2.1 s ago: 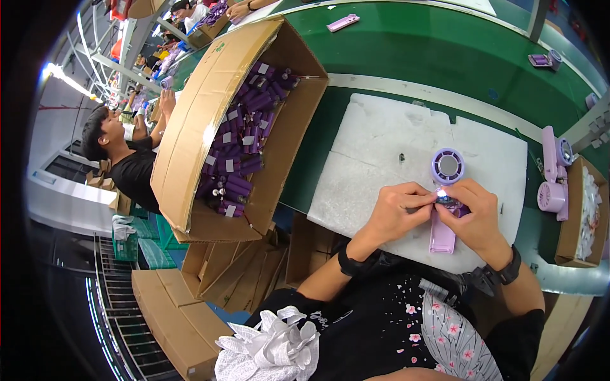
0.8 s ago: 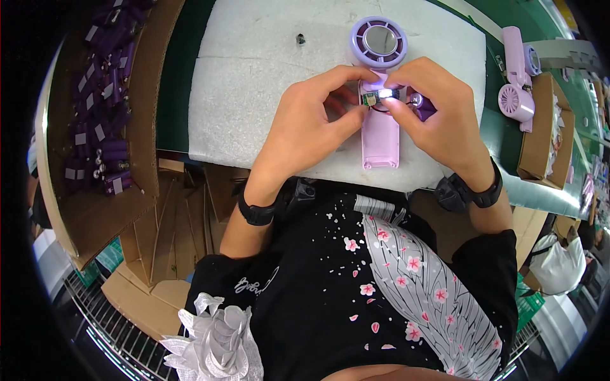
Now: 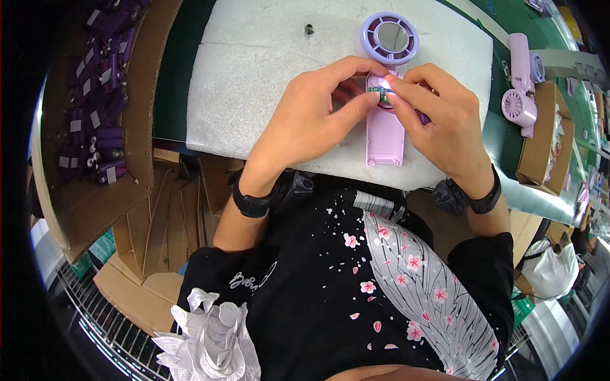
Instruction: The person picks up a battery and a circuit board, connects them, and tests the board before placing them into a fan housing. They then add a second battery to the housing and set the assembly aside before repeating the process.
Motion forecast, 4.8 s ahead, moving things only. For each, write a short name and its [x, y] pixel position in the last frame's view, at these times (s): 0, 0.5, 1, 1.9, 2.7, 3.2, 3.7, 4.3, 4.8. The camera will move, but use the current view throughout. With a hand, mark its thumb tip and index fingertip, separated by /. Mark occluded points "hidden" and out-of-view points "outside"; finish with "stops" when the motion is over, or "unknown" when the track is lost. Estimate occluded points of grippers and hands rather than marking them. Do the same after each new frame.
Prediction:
pink handheld fan housing with lavender head: [386, 86] [387, 90] [392, 87] [382, 89] [379, 85] [390, 83] [382, 86] [378, 76] [376, 76]
purple battery pack: [423, 117] [426, 111] [429, 114] [405, 110] [400, 104] [420, 109] [420, 124] [422, 132] [398, 130]
small green circuit board: [381, 93] [393, 95] [388, 94] [369, 94] [362, 88] [374, 90] [375, 88] [377, 75] [390, 78]
white adhesive backing paper: hidden hidden [433, 115] [411, 110] [406, 101] hidden hidden hidden hidden
left hand: [370, 104]/[382, 73] [370, 93]/[392, 81] [372, 108]/[392, 85] [351, 107]/[370, 84] [346, 100]/[361, 78] [357, 98]/[372, 76] [363, 100]/[383, 77] [372, 87]/[384, 63] [373, 85]/[391, 64]
right hand: [396, 97]/[389, 81] [403, 119]/[397, 81] [442, 120]/[443, 101] [411, 133]/[417, 126] [409, 120]/[415, 110] [558, 143]/[566, 140] [413, 132]/[404, 90] [427, 184]/[398, 93] [403, 166]/[393, 98]

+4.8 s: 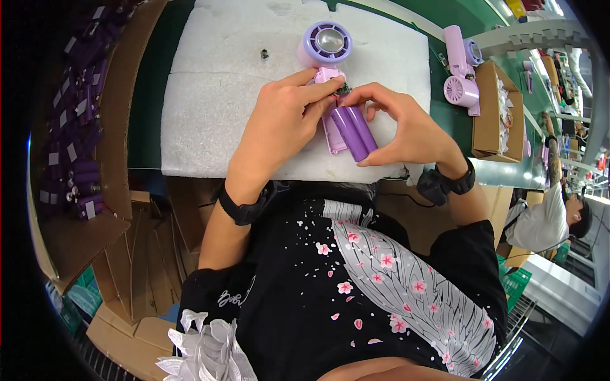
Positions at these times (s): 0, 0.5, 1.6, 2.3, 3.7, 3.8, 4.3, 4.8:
pink handheld fan housing with lavender head: [331, 84] [331, 81] [332, 86] outside outside outside outside hidden
purple battery pack: [355, 132] [345, 125] [341, 130] [356, 4] outside outside outside hidden
small green circuit board: [340, 90] [344, 88] [332, 102] hidden hidden hidden hidden hidden
pink handheld fan housing with lavender head: [458, 69] [458, 69] [458, 69] [458, 69] [342, 63] [334, 60] [327, 65] [339, 83]
purple battery pack: hidden hidden hidden hidden hidden hidden [81, 104] [380, 74]
small green circuit board: hidden hidden hidden hidden [318, 75] [310, 75] [302, 81] [304, 72]
left hand: [326, 98]/[340, 77] [329, 98]/[341, 79] [335, 128]/[339, 85] [318, 113]/[313, 76] [129, 73]/[114, 61] [108, 91]/[89, 85] [88, 91]/[83, 82] [316, 86]/[308, 51]
right hand: [365, 163]/[346, 105] [353, 152]/[350, 116] [345, 119]/[341, 109] [359, 33]/[376, 2] [367, 90]/[361, 91] [358, 90]/[354, 90] [356, 84]/[350, 81] [359, 63]/[360, 53]

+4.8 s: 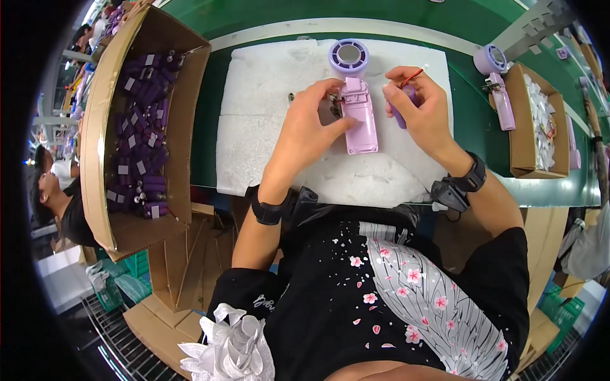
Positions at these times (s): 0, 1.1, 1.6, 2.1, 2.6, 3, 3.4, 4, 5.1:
purple battery pack: [404, 103] [382, 138] [391, 136] [391, 141] [390, 142] [387, 147] [390, 150] hidden [395, 120]
small green circuit board: [335, 108] [345, 135] [354, 133] [354, 139] [354, 140] [353, 147] [352, 133] [346, 141] [337, 131]
left hand: [348, 120]/[337, 88] [351, 143]/[350, 126] [355, 145]/[355, 129] [353, 151]/[357, 133] [352, 153]/[354, 133] [343, 156]/[354, 144] [354, 158]/[363, 146] [352, 153]/[352, 137] [348, 133]/[351, 130]
right hand: [381, 94]/[384, 84] [364, 137]/[360, 124] [372, 135]/[369, 125] [370, 141]/[371, 129] [369, 143]/[368, 132] [370, 149]/[365, 137] [376, 152]/[371, 142] [373, 130]/[361, 117] [369, 137]/[363, 126]

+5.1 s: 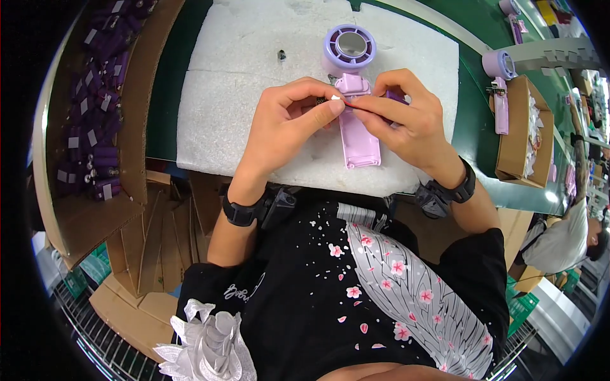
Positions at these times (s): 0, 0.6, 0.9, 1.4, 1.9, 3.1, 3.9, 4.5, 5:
purple battery pack: [395, 99] [395, 114] [388, 120] [389, 116] [390, 111] [391, 108] [400, 112] [401, 113] [399, 120]
small green circuit board: [327, 101] [328, 105] [333, 104] [334, 104] [350, 93] [363, 96] [361, 104] stops
left hand: [341, 105]/[342, 102] [338, 120]/[343, 98] [338, 120]/[337, 94] [337, 121]/[340, 92] [342, 112]/[349, 79] [341, 108]/[351, 92] [338, 113]/[350, 84] [341, 109]/[354, 86] [344, 107]/[370, 88]
right hand: [362, 113]/[357, 100] [359, 118]/[357, 108] [361, 122]/[359, 114] [361, 119]/[359, 111] [363, 112]/[358, 94] [363, 109]/[362, 80] [372, 107]/[370, 92] [372, 105]/[372, 89] [379, 116]/[380, 92]

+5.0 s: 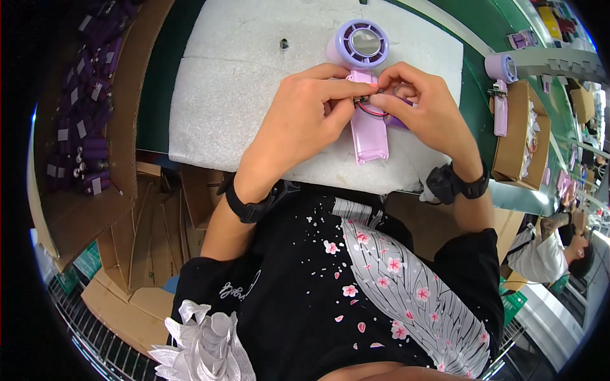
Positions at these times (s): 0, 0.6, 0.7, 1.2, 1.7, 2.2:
pink handheld fan housing with lavender head: [364, 90] [364, 87] [367, 87] [366, 84] [354, 86] [344, 82]
purple battery pack: [398, 116] [402, 107] [404, 107] [398, 106] [383, 105] [370, 99]
small green circuit board: [365, 97] [364, 92] [366, 92] [363, 91] [346, 91] [336, 87]
left hand: [344, 101]/[372, 83] [351, 106]/[370, 82] [352, 106]/[370, 82] [350, 105]/[365, 83] [336, 105]/[349, 83] [326, 99]/[339, 78]
right hand: [379, 111]/[380, 87] [413, 119]/[416, 112] [412, 120]/[413, 113] [407, 120]/[411, 112] [392, 122]/[394, 115] [388, 119]/[393, 116]

